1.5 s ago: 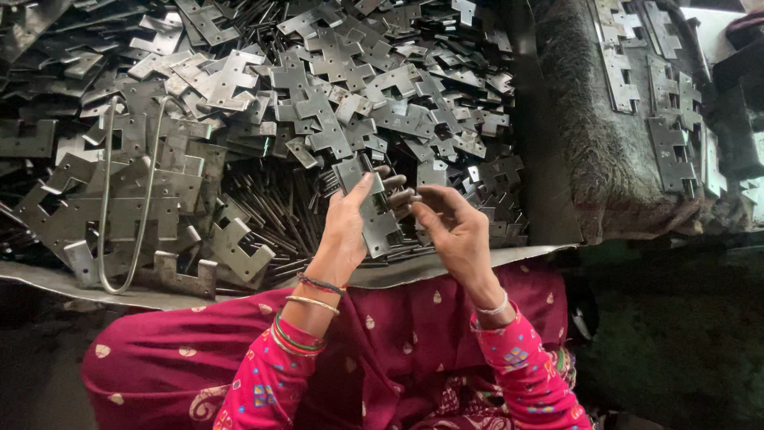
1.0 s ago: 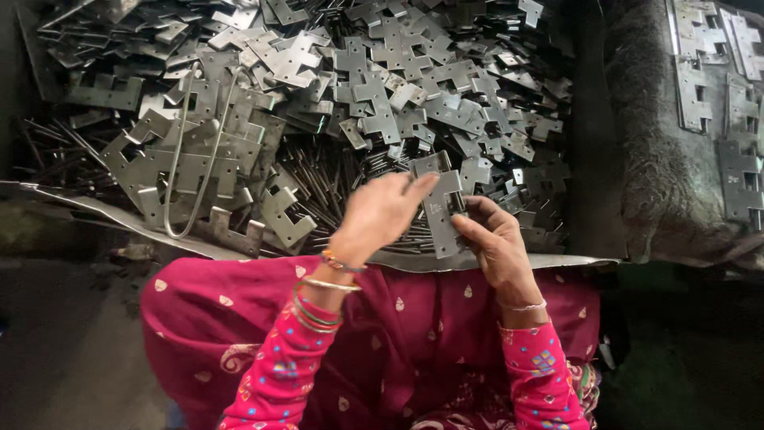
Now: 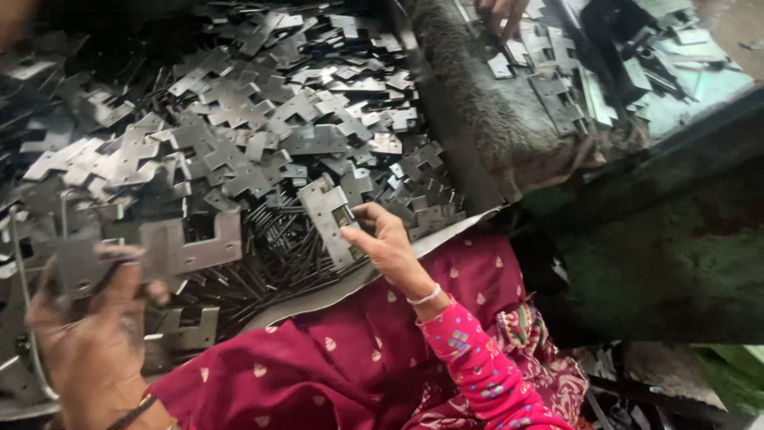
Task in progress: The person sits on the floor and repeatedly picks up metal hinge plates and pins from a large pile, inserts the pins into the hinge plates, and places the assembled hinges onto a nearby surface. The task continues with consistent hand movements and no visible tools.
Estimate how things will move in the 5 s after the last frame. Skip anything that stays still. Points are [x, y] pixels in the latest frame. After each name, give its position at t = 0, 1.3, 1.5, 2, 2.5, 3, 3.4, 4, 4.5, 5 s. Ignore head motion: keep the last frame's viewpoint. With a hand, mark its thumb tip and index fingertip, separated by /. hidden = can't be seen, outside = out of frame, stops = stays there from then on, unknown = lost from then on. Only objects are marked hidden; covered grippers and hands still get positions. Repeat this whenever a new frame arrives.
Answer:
steel hinge with pin: [331, 220] [343, 213] [342, 214] [347, 208] [345, 210] [342, 212] [438, 102] [501, 47] [496, 62] [496, 62]
notched steel hinge plate: [167, 248] [297, 267] [270, 262] [176, 245] [223, 251] [243, 250] [244, 246] [239, 246] stops
notched steel hinge plate: hidden hidden hidden hidden hidden hidden [360, 210] [360, 210] [359, 227] [338, 195]
thin steel pin: hidden hidden hidden [241, 256] [245, 244] [259, 237] stops
left hand: [118, 268]/[97, 253] [284, 282]/[284, 276] [286, 291]/[284, 284] [201, 227]/[200, 225] [222, 226]/[232, 216] [259, 232]/[260, 217] stops
right hand: [345, 230]/[345, 218] [356, 225]/[359, 212] [355, 227]/[357, 215] [358, 221]/[362, 209] [356, 223]/[360, 211] [353, 223]/[356, 212] [452, 117]/[455, 109] [492, 47]/[511, 32] [339, 214]/[361, 199] [343, 206]/[359, 202]

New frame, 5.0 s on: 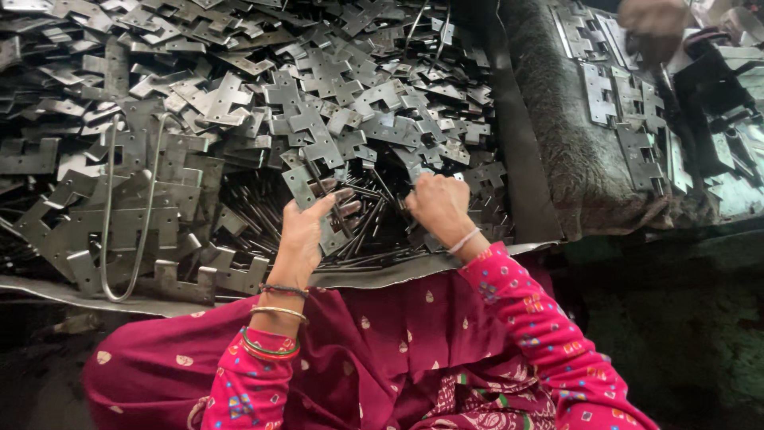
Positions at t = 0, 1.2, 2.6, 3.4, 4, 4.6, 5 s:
notched steel hinge plate: [314, 208] [337, 219] [394, 204] [600, 60] [594, 84] stops
notched steel hinge plate: [415, 179] [338, 222] [395, 204] [601, 60] [594, 84] stops
notched steel hinge plate: hidden hidden [297, 182] [323, 173] [310, 179] [349, 204] [365, 228]
notched steel hinge plate: hidden hidden hidden hidden [434, 217] [420, 219] [409, 214]
left hand: [332, 195]/[335, 182] [343, 183]/[356, 188] [258, 176]/[249, 160] [326, 197]/[328, 158] [307, 167]/[316, 162] [355, 221]/[340, 212] [355, 250]/[346, 236]
right hand: [410, 192]/[426, 193] [355, 227]/[351, 210] [394, 218]/[396, 204] [597, 72]/[606, 67] [481, 130]/[487, 121] [406, 219]/[414, 199] [401, 230]/[398, 206]

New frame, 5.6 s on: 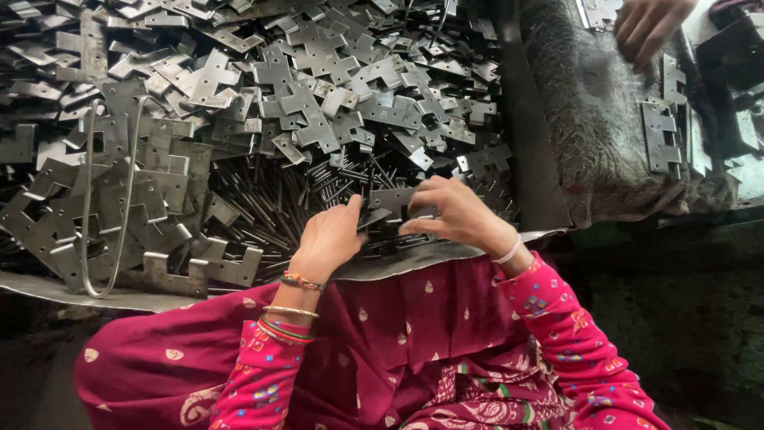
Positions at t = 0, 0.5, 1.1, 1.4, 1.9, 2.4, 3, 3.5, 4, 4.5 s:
notched steel hinge plate: [372, 217] [370, 213] [365, 194] [333, 207] [343, 204] [338, 207] [373, 193] [397, 182] [479, 149] [685, 38]
notched steel hinge plate: [396, 202] [397, 204] [425, 196] [433, 190] [355, 201] [351, 212] [376, 193] [393, 184] [468, 151] [685, 39]
notched steel hinge plate: [233, 262] [233, 262] [233, 262] [233, 262] [233, 262] [233, 262] [207, 237] [266, 219] [298, 185] [296, 198]
thin steel pin: hidden hidden [383, 191] [343, 187] [357, 186] hidden hidden hidden hidden hidden
left hand: [360, 234]/[355, 211] [362, 236]/[355, 219] [376, 214]/[377, 213] [349, 182]/[359, 179] [331, 165]/[354, 174] [339, 171]/[360, 166] [253, 245]/[257, 235] [277, 238]/[262, 220] [246, 180]/[247, 172] [247, 182]/[246, 176]
right hand: [409, 228]/[413, 207] [404, 216]/[406, 192] [424, 206]/[437, 194] [431, 190]/[439, 178] [364, 194]/[366, 174] [373, 221]/[370, 201] [395, 205]/[392, 188] [396, 201]/[393, 184] [441, 179]/[448, 161] [668, 58]/[681, 54]

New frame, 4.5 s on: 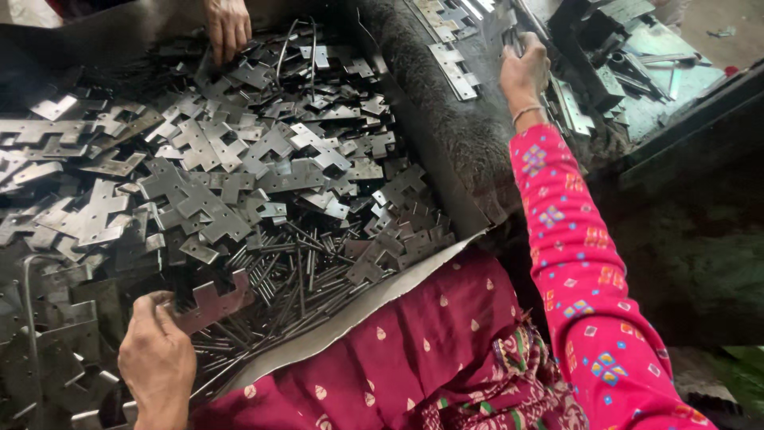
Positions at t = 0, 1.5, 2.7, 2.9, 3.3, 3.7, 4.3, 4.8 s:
notched steel hinge plate: [507, 30] [475, 60] stops
notched steel hinge plate: [507, 30] [475, 60] stops
notched steel hinge plate: [212, 303] [238, 308] [198, 317] [207, 315] [204, 319] [238, 304] [257, 274] [347, 196]
notched steel hinge plate: [372, 256] [329, 241] [274, 254] [224, 262] [217, 313] [242, 302] [259, 274] [348, 196]
notched steel hinge plate: hidden [150, 347] [150, 347] [150, 347] [150, 347] [150, 347] [136, 308] [159, 321]
left hand: [164, 305]/[163, 298] [240, 317]/[239, 309] [216, 286]/[211, 278] [227, 286]/[221, 276] [181, 286]/[215, 270] [220, 268]/[246, 273] [144, 315]/[131, 307] [133, 287]/[128, 291]
right hand: [506, 47]/[516, 39] [348, 233]/[350, 229] [297, 253]/[293, 242] [260, 270]/[255, 258] [242, 284]/[242, 266] [271, 293]/[264, 283] [283, 269]/[280, 258] [369, 196]/[366, 182]

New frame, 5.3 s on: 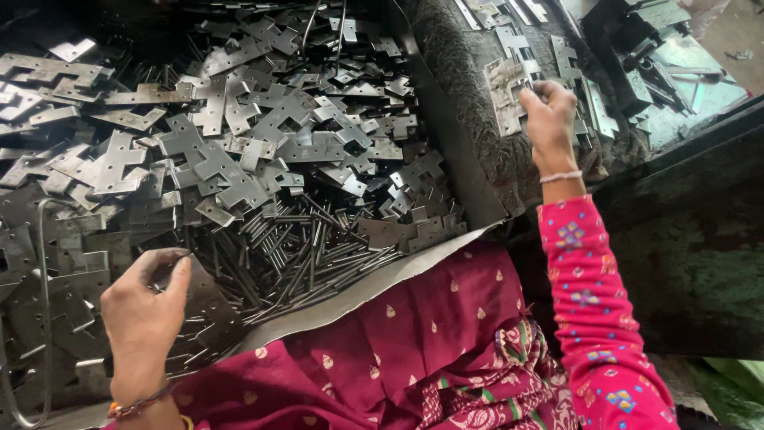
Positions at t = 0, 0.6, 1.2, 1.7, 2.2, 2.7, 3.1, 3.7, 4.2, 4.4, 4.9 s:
notched steel hinge plate: [507, 96] [508, 53] [465, 76] [465, 76] [465, 76] [465, 76] hidden hidden hidden hidden hidden
notched steel hinge plate: [507, 96] [508, 53] [465, 76] [465, 76] [465, 76] [465, 76] hidden hidden hidden hidden hidden
notched steel hinge plate: [197, 299] [194, 262] [169, 288] [254, 291] [272, 288] [100, 284] [169, 275] [200, 281] [229, 276] [244, 271] [259, 261]
notched steel hinge plate: [388, 233] [388, 233] [369, 232] [338, 222] [333, 237] [319, 229] [317, 226] [206, 281] [228, 276] [244, 271] [259, 261]
thin steel pin: hidden hidden hidden hidden hidden [187, 274] [207, 256] hidden hidden hidden hidden
left hand: [187, 257]/[177, 249] [145, 242]/[128, 235] [142, 259]/[156, 251] [253, 315]/[249, 297] [254, 309]/[256, 303] [134, 252]/[134, 245] [187, 245]/[196, 233] [185, 244]/[215, 228] [222, 240]/[214, 236] [132, 300]/[91, 303] [127, 268]/[121, 269]
right hand: [523, 92]/[522, 89] [498, 58]/[511, 43] [364, 236]/[362, 213] [347, 218]/[348, 204] [346, 236]/[342, 227] [343, 231]/[349, 221] [336, 215]/[340, 213] [239, 270]/[233, 256] [278, 271]/[273, 255] [287, 264]/[285, 248] [288, 263]/[287, 249]

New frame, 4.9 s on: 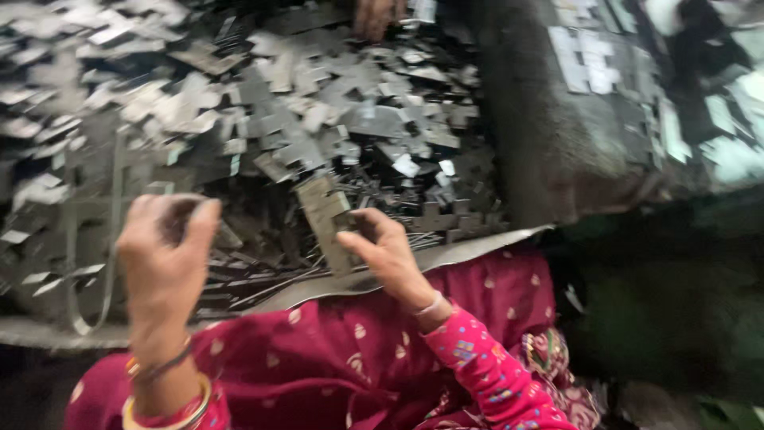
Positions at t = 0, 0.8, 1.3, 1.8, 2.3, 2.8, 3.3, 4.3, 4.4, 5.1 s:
notched steel hinge plate: [328, 227] [520, 150] [609, 96] [586, 55] [565, 79] [565, 79] [565, 79] hidden hidden hidden
notched steel hinge plate: [328, 227] [520, 150] [609, 96] [586, 55] [565, 79] [565, 79] [565, 79] hidden hidden hidden
notched steel hinge plate: [179, 213] [237, 216] [235, 209] [223, 206] [98, 235] [322, 244] [345, 253] [302, 234] [295, 231] [325, 221]
notched steel hinge plate: hidden hidden hidden [464, 167] [464, 167] [450, 180] [403, 205] [309, 238] [298, 233] [325, 221]
left hand: [207, 208]/[199, 209] [238, 210]/[207, 181] [233, 211]/[204, 175] [226, 206]/[195, 184] [26, 211]/[70, 200] [326, 267]/[309, 257] [321, 269]/[321, 266] [277, 193]/[309, 200] [281, 198]/[307, 201] [192, 214]/[144, 203]
right hand: [343, 235]/[343, 222] [497, 178]/[503, 165] [614, 104]/[622, 98] [572, 67]/[593, 59] [450, 180]/[456, 157] [441, 179]/[453, 163] [404, 211]/[409, 196] [320, 222]/[321, 212] [325, 215]/[323, 208] [338, 231]/[340, 216]

